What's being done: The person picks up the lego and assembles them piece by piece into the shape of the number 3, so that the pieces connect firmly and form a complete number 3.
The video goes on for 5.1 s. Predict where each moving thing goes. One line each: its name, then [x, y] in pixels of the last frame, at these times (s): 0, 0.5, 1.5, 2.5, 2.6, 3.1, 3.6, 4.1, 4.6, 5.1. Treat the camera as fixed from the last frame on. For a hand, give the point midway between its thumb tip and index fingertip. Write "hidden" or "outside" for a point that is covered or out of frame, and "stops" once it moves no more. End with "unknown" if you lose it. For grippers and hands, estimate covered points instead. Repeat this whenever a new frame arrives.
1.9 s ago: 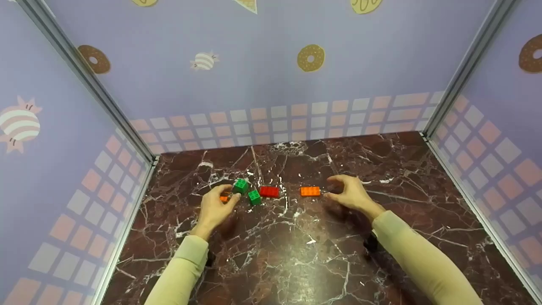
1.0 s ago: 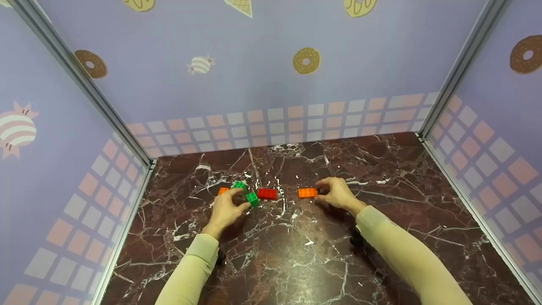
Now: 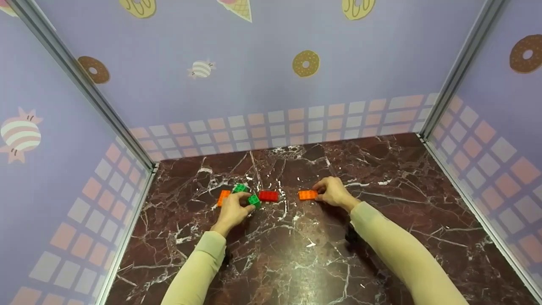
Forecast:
small green square lego brick: [254, 201] [254, 201] [256, 201] [270, 195] [272, 194] [281, 192] [289, 190] [296, 189] [303, 188] [308, 187]
left hand: [250, 197] [251, 197] [254, 197] [267, 191] [269, 190] [277, 188] [286, 187] [294, 186] [300, 185] [304, 183]

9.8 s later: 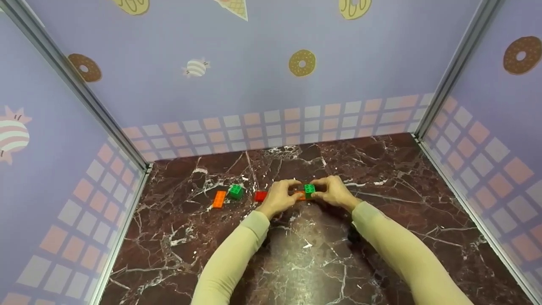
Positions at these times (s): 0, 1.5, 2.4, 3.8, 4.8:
red rectangular lego brick: [261, 196] [261, 196] [266, 197] [271, 192] [281, 188]
left hand: [299, 185] [269, 191] [266, 192] [271, 188] [282, 184]

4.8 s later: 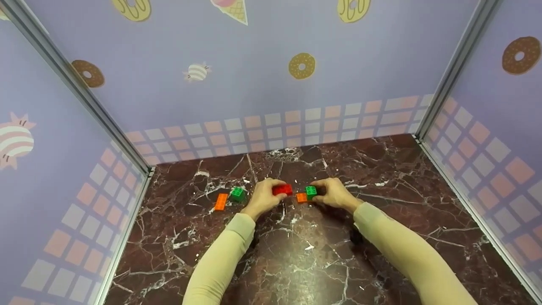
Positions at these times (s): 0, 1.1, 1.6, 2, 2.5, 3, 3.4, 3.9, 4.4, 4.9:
red rectangular lego brick: [282, 190] [299, 188] [305, 187] stops
left hand: [283, 186] [300, 184] [306, 184] [307, 183] [303, 184] [303, 183] [302, 184] [302, 183] [301, 183] [291, 182]

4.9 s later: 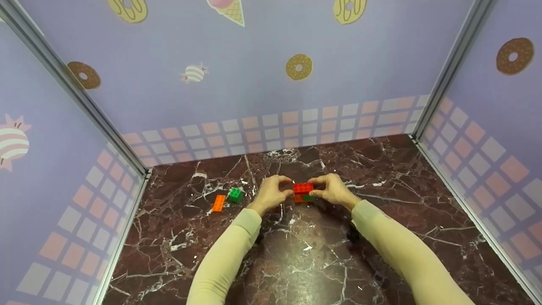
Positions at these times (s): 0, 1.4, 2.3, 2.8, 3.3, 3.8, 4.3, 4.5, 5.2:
small green square lego brick: [235, 196] hidden [238, 193] [238, 194] [238, 196] [239, 196] [241, 195] [243, 195] [250, 191]
left hand: [289, 183] [257, 183] [242, 188] [241, 189] [239, 191] [238, 191] [240, 191] [241, 190] [248, 187]

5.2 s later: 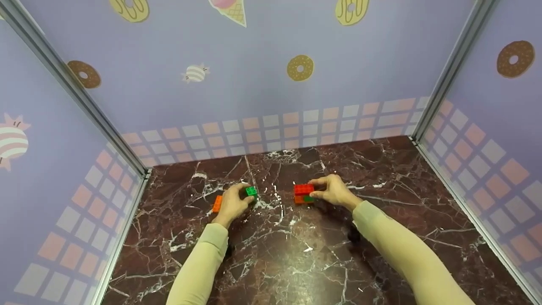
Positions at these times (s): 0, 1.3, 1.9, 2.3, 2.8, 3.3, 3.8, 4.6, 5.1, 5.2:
small green square lego brick: [251, 191] [266, 186] [271, 183] [276, 181] [284, 180] [291, 180] [300, 180] [308, 180] stops
left hand: [249, 188] [264, 183] [269, 179] [275, 177] [281, 176] [289, 176] [298, 177] [305, 175] stops

